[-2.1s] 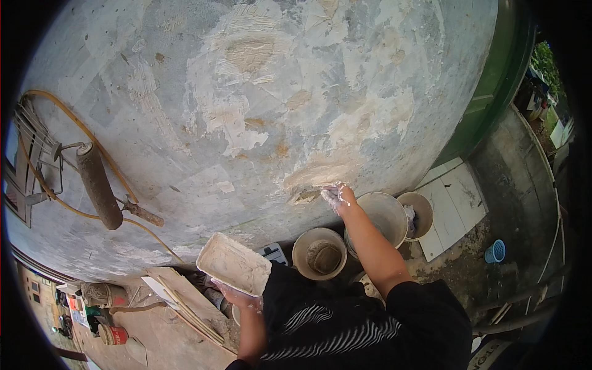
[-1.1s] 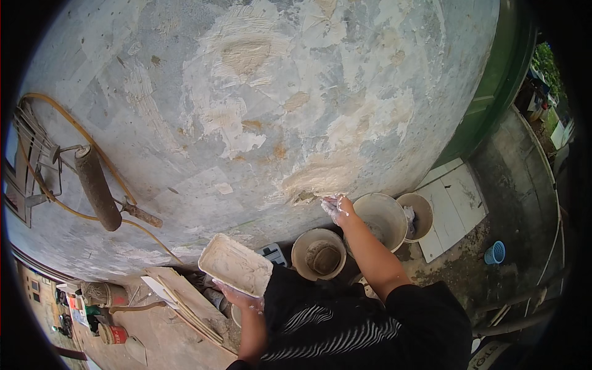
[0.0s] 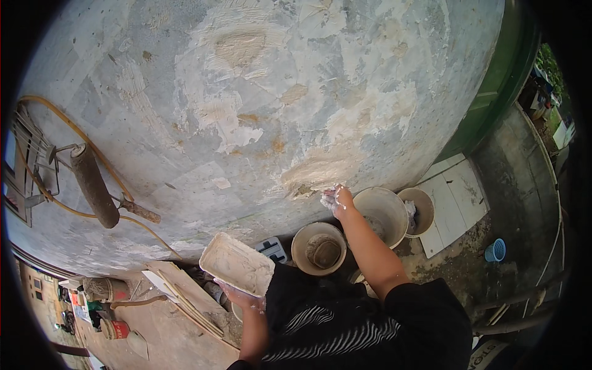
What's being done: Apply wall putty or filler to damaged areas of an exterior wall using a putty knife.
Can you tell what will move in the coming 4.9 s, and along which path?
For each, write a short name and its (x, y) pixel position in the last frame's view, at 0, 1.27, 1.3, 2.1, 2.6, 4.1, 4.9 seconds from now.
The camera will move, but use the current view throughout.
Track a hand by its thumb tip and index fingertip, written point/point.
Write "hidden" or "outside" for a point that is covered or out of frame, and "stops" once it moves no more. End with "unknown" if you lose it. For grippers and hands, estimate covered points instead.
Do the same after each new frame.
rectangular putty tray: (237, 265) (233, 266) (233, 267) (233, 266) (234, 266) (244, 253) (241, 250)
red-handled putty knife: (329, 191) (327, 187) (327, 188) (339, 180) (328, 170) (295, 241) (276, 254)
right hand: (336, 186)/(330, 188) (334, 185)/(329, 187) (333, 186)/(329, 188) (348, 176)/(342, 179) (336, 170)/(331, 171) (314, 255)/(316, 244) (291, 265)/(290, 258)

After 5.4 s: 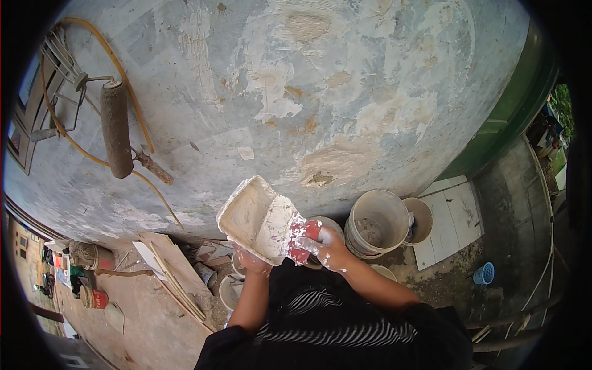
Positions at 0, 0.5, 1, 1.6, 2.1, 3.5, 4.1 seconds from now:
rectangular putty tray: (256, 220) (252, 224) (244, 232) (239, 232) (241, 236) stops
red-handled putty knife: (287, 232) (314, 208) (342, 190) (340, 180) (339, 182) (346, 178) (344, 180)
left hand: (228, 239)/(244, 213) (226, 238)/(238, 216) (216, 244)/(228, 220) (214, 246)/(223, 224) (215, 249)/(225, 227) (213, 252)/(223, 228) (216, 248)/(227, 226)
right hand: (301, 242)/(296, 233) (327, 217)/(321, 209) (347, 192)/(344, 190) (344, 177)/(340, 175) (345, 182)/(342, 180) (352, 173)/(349, 173) (349, 177)/(345, 177)

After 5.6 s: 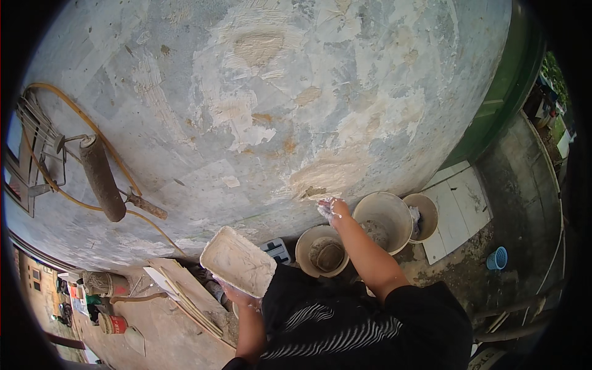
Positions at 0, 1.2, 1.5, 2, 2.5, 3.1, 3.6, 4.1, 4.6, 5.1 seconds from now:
rectangular putty tray: (238, 262) (239, 265) (242, 262) (245, 251) (245, 253) (236, 260) (237, 259) (233, 262) (228, 270) (229, 269)
red-handled putty knife: (325, 202) (326, 187) (342, 190) (304, 230) (285, 248) (270, 265) (266, 267) (316, 217) (326, 197) (324, 191)
left hand: (215, 278)/(220, 255) (217, 280)/(224, 258) (219, 276)/(227, 254) (220, 269)/(229, 242) (223, 271)/(229, 246) (216, 279)/(222, 254) (216, 282)/(222, 256) (211, 282)/(219, 257) (213, 287)/(213, 268) (207, 288)/(212, 264)
right hand: (329, 198)/(326, 197) (333, 183)/(328, 183) (349, 196)/(346, 193) (320, 241)/(317, 235) (304, 256)/(303, 251) (288, 272)/(286, 265) (281, 270)/(273, 264) (327, 223)/(322, 219) (332, 197)/(327, 196) (330, 185)/(324, 185)

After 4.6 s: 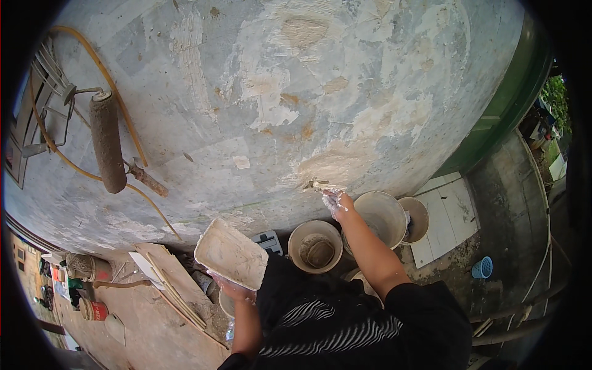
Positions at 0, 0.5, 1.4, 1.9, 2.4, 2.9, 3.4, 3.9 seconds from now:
red-handled putty knife: (327, 190) (326, 184) (327, 181) (330, 187) (331, 190) (336, 178) (337, 174) (337, 180)
right hand: (334, 190)/(329, 189) (332, 178)/(327, 179) (332, 177)/(326, 176) (336, 184)/(330, 184) (339, 188)/(333, 187) (343, 179)/(337, 178) stops

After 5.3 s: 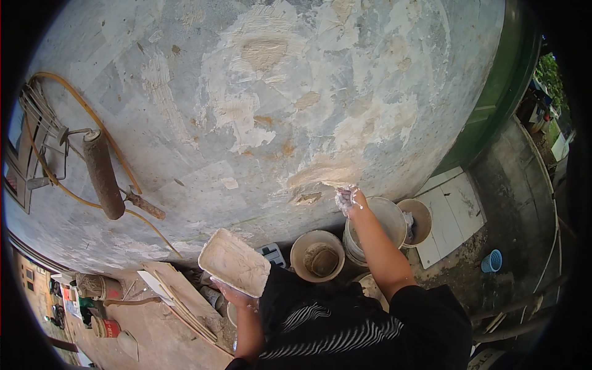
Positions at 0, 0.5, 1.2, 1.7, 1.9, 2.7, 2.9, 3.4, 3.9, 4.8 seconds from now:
rectangular putty tray: hidden (234, 259) (238, 257) (242, 259) (246, 254) (242, 249) (241, 247) (254, 245) (263, 252) hidden
red-handled putty knife: (342, 187) (345, 178) (333, 195) (341, 182) (343, 197) (302, 233) (297, 235) (287, 224) (278, 230) hidden
right hand: (349, 185)/(342, 187) (354, 175)/(347, 177) (340, 192)/(334, 193) (351, 185)/(345, 185) (352, 207)/(348, 200) (321, 245)/(321, 236) (315, 247)/(316, 239) (303, 234)/(304, 223) (290, 233)/(288, 220) (312, 214)/(306, 206)

